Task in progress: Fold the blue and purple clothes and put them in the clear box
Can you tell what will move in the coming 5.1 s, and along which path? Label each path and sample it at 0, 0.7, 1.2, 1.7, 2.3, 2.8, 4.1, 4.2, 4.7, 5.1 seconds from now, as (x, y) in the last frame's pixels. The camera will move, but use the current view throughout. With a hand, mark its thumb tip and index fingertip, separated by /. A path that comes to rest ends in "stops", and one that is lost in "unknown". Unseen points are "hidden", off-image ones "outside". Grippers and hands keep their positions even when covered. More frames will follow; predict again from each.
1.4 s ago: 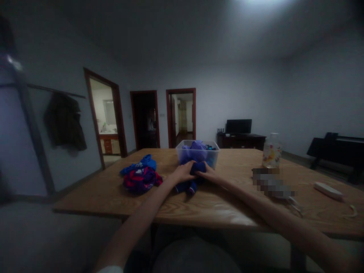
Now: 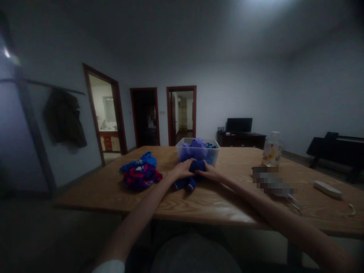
left hand: (196, 175)/(197, 162) (196, 175)/(197, 162) (196, 175)/(197, 161) (196, 175)/(197, 162) (196, 164)/(194, 158) (198, 171)/(193, 158) (202, 170)/(199, 157) stops

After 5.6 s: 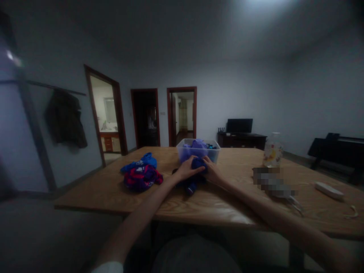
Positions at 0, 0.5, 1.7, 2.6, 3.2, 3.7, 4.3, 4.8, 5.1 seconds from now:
left hand: (204, 169)/(200, 159) (200, 168)/(199, 158) (204, 177)/(199, 157) (205, 179)/(202, 161) stops

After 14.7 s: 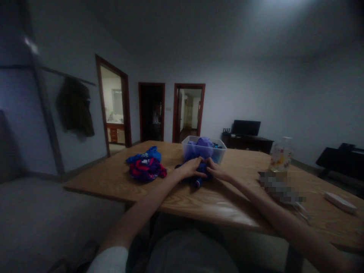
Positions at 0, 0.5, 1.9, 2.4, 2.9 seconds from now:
left hand: (206, 178)/(205, 163) (205, 174)/(207, 164) (200, 178)/(205, 165) (203, 174)/(206, 159) (202, 165)/(204, 162)

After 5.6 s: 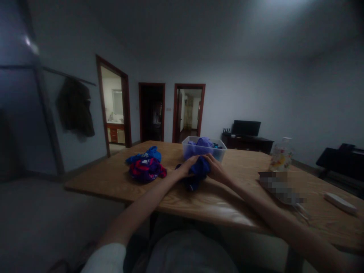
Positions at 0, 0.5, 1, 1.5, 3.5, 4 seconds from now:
right hand: (206, 168)/(200, 157) (207, 169)/(198, 160) (203, 175)/(204, 152) (202, 175)/(200, 163) (202, 173)/(198, 165) unknown

